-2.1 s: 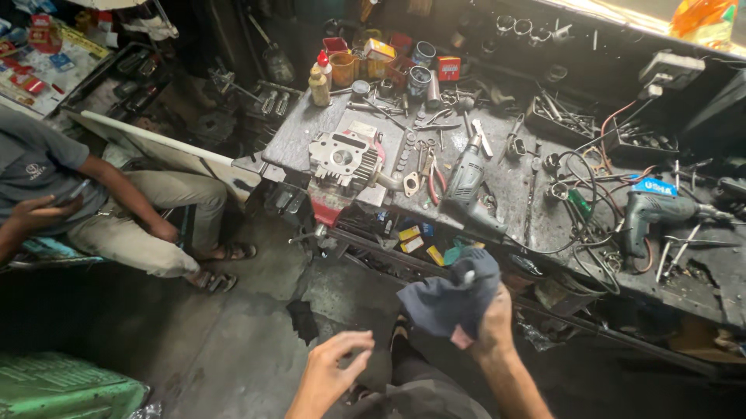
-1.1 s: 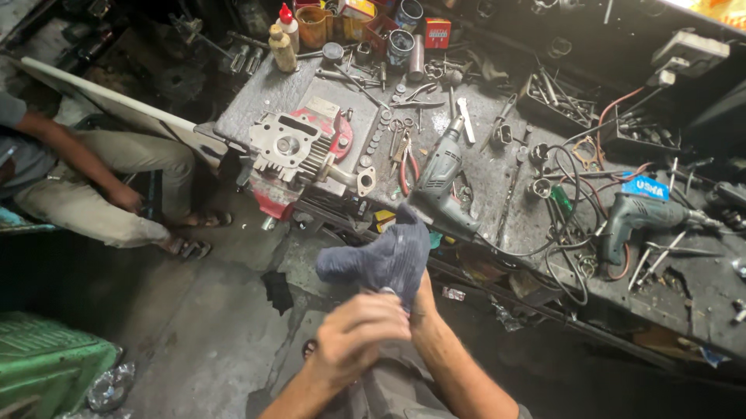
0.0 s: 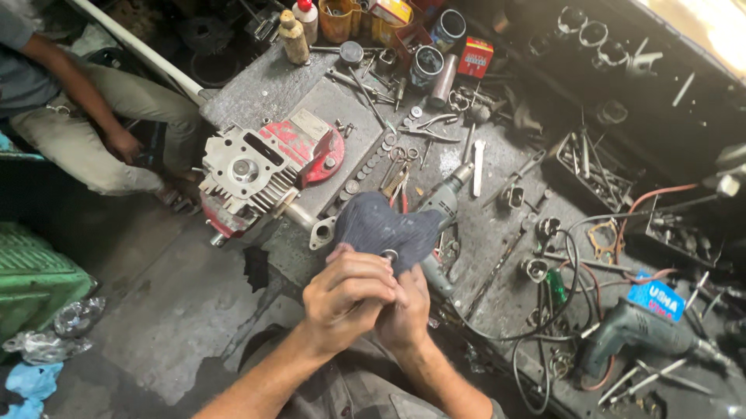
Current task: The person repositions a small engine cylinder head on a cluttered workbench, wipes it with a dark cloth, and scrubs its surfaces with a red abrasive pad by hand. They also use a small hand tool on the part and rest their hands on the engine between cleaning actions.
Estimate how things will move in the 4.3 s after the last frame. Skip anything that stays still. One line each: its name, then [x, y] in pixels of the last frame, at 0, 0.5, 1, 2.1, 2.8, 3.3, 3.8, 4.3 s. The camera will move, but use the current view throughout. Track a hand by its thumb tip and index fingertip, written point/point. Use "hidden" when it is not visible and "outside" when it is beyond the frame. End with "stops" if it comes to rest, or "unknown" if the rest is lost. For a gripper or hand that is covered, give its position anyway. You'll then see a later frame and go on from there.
dark cloth with red patch: [385, 230] [375, 222] [402, 232] [355, 244] [334, 202] [318, 203] [320, 223] [318, 204]
small engine valve: [389, 255] [385, 240] [321, 97] [317, 104] stops
left hand: [392, 286]/[389, 290] [382, 282]/[400, 276] [318, 104]/[322, 95] [308, 292]/[321, 288] [236, 267]/[248, 259] [221, 245]/[234, 238] [211, 257]/[222, 248] [219, 252]/[229, 245]
right hand: [397, 272]/[396, 258] [398, 248]/[394, 251] [426, 257]/[424, 241] [375, 246]/[366, 236] [315, 166]/[319, 167] [290, 177]/[276, 177] [322, 220]/[322, 224] [327, 216]/[338, 210]

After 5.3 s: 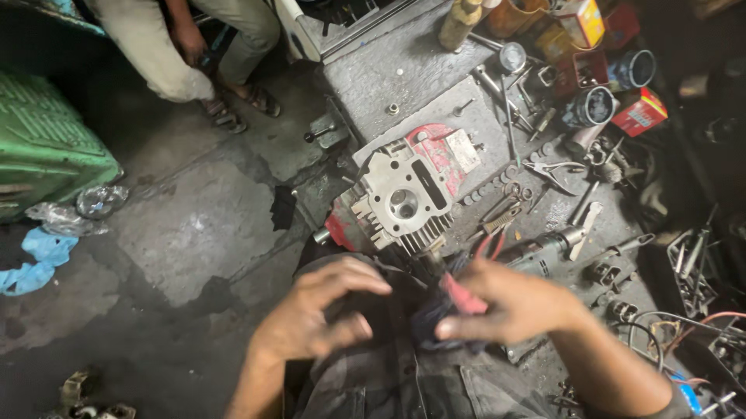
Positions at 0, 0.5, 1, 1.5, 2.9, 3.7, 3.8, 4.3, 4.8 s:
dark cloth with red patch: [449, 308] [494, 322] [425, 227] [441, 213] [451, 188] [451, 193] [467, 189] [468, 227] [479, 261]
left hand: [377, 320]/[381, 288] [405, 356]/[421, 323] [411, 326]/[416, 295] [393, 309]/[399, 284] [358, 286]/[368, 262] [346, 239]/[363, 228] [349, 241]/[364, 229] [310, 268]/[323, 256] [311, 238]/[315, 188]
right hand: [451, 332]/[474, 314] [541, 331]/[519, 303] [436, 243]/[421, 228] [442, 248]/[439, 221] [462, 216]/[443, 198] [466, 233]/[444, 216] [471, 227]/[434, 212] [466, 212]/[433, 205] [484, 276]/[465, 281]

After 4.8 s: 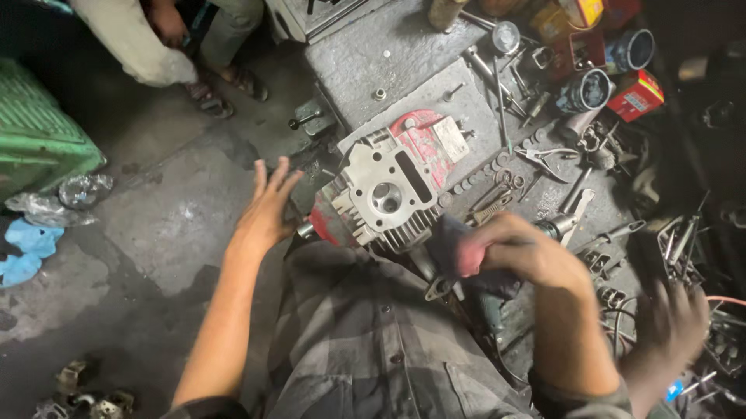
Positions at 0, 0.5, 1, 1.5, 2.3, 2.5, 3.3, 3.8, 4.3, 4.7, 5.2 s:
dark cloth with red patch: [466, 254] [529, 192] stops
finned metal cylinder head: [387, 198] [379, 183] [375, 161] [449, 257] [428, 228] [432, 191] [404, 197] [399, 194] [398, 185] [399, 186] [402, 190]
steel vise handle: [297, 215] [292, 199] [320, 239] [279, 180] [304, 222] [308, 224] [296, 217] [304, 215] [269, 178] [314, 220] [298, 225]
left hand: [297, 228]/[299, 177] [300, 188]/[290, 190] [346, 244]/[347, 251] [265, 150]/[201, 115] [273, 227]/[268, 202] [236, 243]/[227, 223] [274, 213]/[284, 204] [297, 204]/[320, 217] [203, 104]/[270, 118] [359, 269]/[355, 259] [327, 223]/[325, 217]
right hand: [469, 271]/[450, 276] [426, 250]/[410, 236] [411, 248]/[400, 220] [529, 315]/[512, 287] [395, 171]/[396, 160] [385, 115]/[383, 142] [388, 102]/[379, 67] [418, 227]/[402, 205] [414, 208]/[403, 188] [413, 210]/[402, 185] [403, 222]/[395, 192]

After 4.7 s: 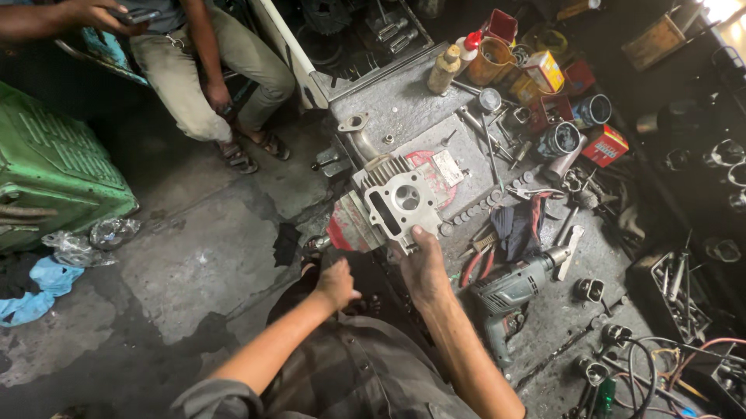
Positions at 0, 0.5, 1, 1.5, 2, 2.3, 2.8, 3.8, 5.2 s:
dark cloth with red patch: [518, 227] [518, 227] [518, 227] [521, 227] [526, 241] stops
finned metal cylinder head: [404, 199] [407, 200] [406, 203] [407, 201] [407, 201] [407, 201] [407, 201] [392, 217] [402, 208]
steel vise handle: [326, 258] [312, 261] [310, 243] [302, 255] [323, 245] stops
thin metal rod tool: [490, 151] [490, 151] [490, 151] [490, 151] [490, 151] [500, 152] [473, 231] hidden [424, 247]
left hand: [367, 305]/[363, 296] [338, 259]/[337, 255] [315, 220]/[298, 199] [317, 248]/[324, 229] [278, 188]/[275, 179] [294, 214]/[292, 201] [319, 215]/[320, 203] [380, 224]/[382, 208] [369, 242]/[407, 208]
right hand: [417, 229]/[407, 213] [409, 238]/[401, 219] [409, 244]/[405, 227] [500, 242]/[544, 229] [509, 203]/[517, 193] [500, 175]/[506, 171] [479, 226]/[463, 217] [399, 261]/[393, 251] [395, 263]/[389, 254]

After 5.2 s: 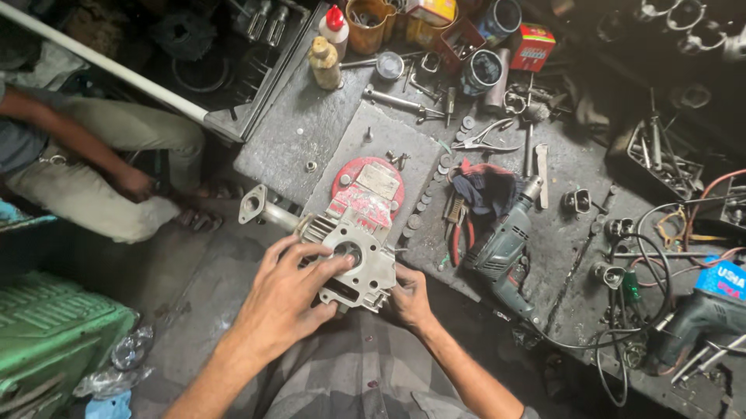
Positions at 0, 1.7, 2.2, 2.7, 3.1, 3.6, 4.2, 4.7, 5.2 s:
finned metal cylinder head: [347, 256] [466, 293] [466, 294] [467, 296] [444, 275] [371, 258] [339, 244] stops
left hand: [332, 309]/[349, 260] [250, 141]/[277, 150] [239, 140]/[273, 150] [230, 146]/[260, 155] [174, 144]/[217, 123] [251, 284]/[261, 209] [427, 265]/[342, 238] [442, 273]/[367, 246] [444, 337]/[429, 297]
right hand: [379, 277]/[370, 269] [471, 319]/[479, 306] unknown

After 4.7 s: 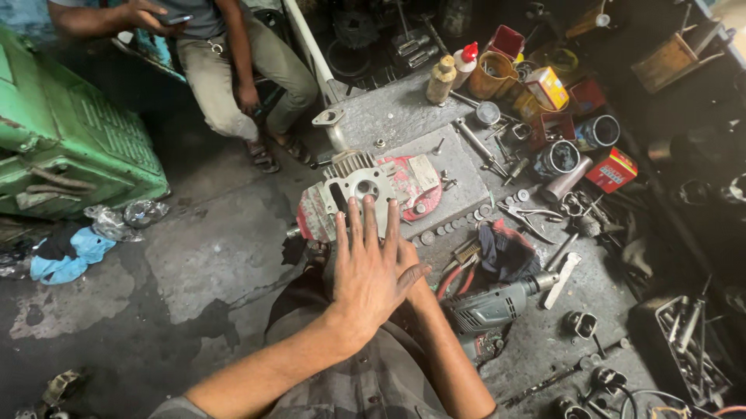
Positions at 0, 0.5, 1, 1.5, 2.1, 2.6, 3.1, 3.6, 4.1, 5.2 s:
finned metal cylinder head: [365, 192] [369, 202] [388, 231] [404, 248] [403, 244] [392, 232] [386, 225] stops
left hand: [428, 270]/[387, 201] [395, 317]/[404, 282] [386, 277]/[394, 266] [388, 264]/[400, 260] [384, 259]/[398, 257] [401, 261]/[413, 266] [392, 260]/[407, 254] [389, 253]/[407, 259] stops
right hand: [376, 251]/[380, 228] [378, 256]/[377, 243] [413, 239]/[410, 223] [412, 224]/[392, 205] [405, 247]/[418, 228] [392, 254]/[418, 244] [396, 243]/[444, 239] [403, 242]/[448, 243] [405, 246]/[438, 237] [410, 242]/[447, 240]

